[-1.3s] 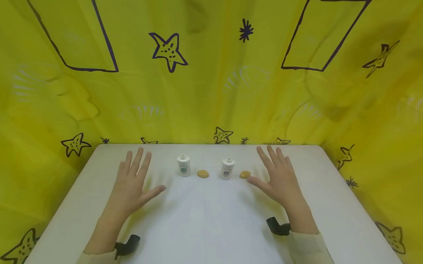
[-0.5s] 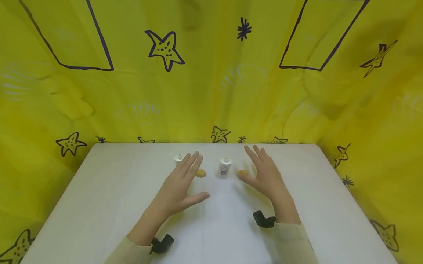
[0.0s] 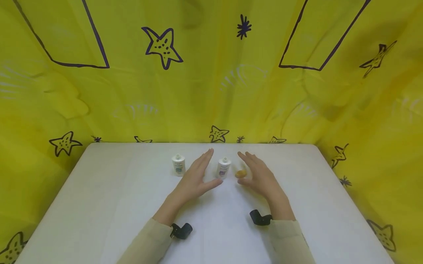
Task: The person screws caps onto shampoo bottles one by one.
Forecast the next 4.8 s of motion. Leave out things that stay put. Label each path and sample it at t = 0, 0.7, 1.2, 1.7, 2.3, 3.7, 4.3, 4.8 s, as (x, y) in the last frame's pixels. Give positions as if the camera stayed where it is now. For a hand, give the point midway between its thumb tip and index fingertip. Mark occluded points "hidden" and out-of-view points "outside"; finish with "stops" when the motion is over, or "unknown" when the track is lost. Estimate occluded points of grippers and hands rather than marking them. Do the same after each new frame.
white shampoo bottle with purple label: (224, 168) (224, 168) (224, 168) (223, 169) (224, 171) (214, 178) (213, 183) (216, 189)
yellow oval bottle cap: (241, 174) (241, 174) (240, 175) (237, 175) (238, 177) (234, 177) (230, 176) (227, 178)
left hand: (220, 165) (224, 164) (226, 167) (226, 169) (228, 171) (218, 179) (217, 184) (220, 189)
right hand: (242, 166) (240, 173) (240, 176) (241, 177) (241, 178) (237, 176) (235, 177) (232, 178)

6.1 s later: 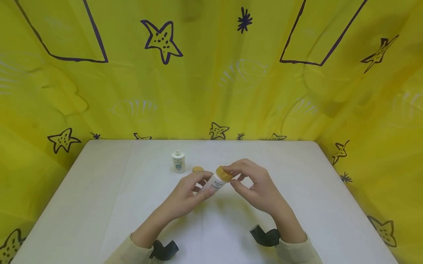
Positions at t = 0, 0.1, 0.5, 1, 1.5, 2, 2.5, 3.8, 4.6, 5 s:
white shampoo bottle with purple label: (214, 184) (214, 184) (215, 187) (214, 186) (214, 185) (214, 187) (213, 186) (213, 188) (212, 186) (211, 193)
yellow oval bottle cap: (224, 174) (224, 173) (225, 177) (223, 175) (223, 174) (224, 177) (223, 175) (223, 179) (222, 177) (223, 184)
right hand: (231, 177) (231, 177) (231, 179) (231, 180) (229, 178) (229, 181) (227, 179) (225, 180) (226, 183) (226, 189)

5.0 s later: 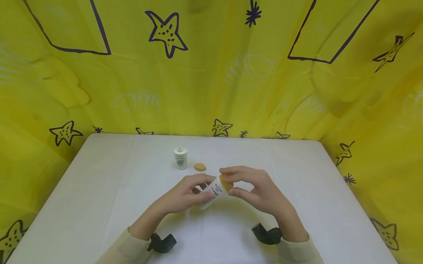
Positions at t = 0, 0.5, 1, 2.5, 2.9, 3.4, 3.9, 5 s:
white shampoo bottle with purple label: (213, 191) (212, 190) (214, 185) (213, 185) (213, 185) (212, 185) (208, 176) (219, 178)
yellow oval bottle cap: (226, 183) (228, 184) (227, 182) (227, 180) (226, 179) (225, 178) (213, 164) (220, 162)
left hand: (220, 190) (221, 189) (221, 186) (221, 188) (221, 187) (220, 187) (213, 175) (221, 172)
right hand: (229, 188) (229, 190) (231, 187) (227, 181) (226, 180) (225, 178) (225, 174) (228, 174)

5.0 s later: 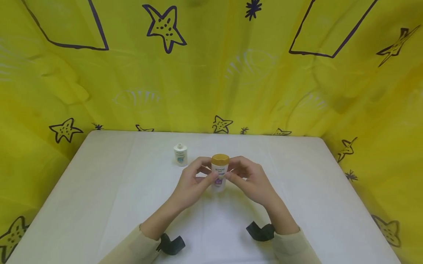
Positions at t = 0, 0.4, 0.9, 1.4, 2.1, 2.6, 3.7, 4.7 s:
white shampoo bottle with purple label: (219, 175) (227, 169) (231, 166) (236, 164) (243, 162) stops
yellow oval bottle cap: (220, 159) (229, 155) (234, 151) (239, 151) (246, 153) stops
left hand: (221, 170) (228, 163) (232, 159) (238, 157) (244, 157) (244, 158) (203, 159) (183, 152)
right hand: (228, 171) (236, 165) (240, 163) (245, 161) (250, 159) (250, 160) (248, 154) (202, 163)

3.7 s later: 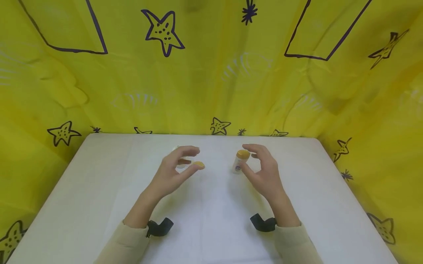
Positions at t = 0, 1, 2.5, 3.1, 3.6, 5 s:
white shampoo bottle with green label: (179, 157) (179, 157) (179, 159) (185, 160) (186, 171) (191, 185)
yellow oval bottle cap: (199, 165) (199, 165) (202, 173) (214, 167) (215, 164) (201, 174)
left hand: (201, 160) (182, 154) (182, 156) (188, 158) (190, 170) (198, 183)
right hand: (246, 155) (200, 164) (204, 172) (218, 167) (219, 165) (205, 175)

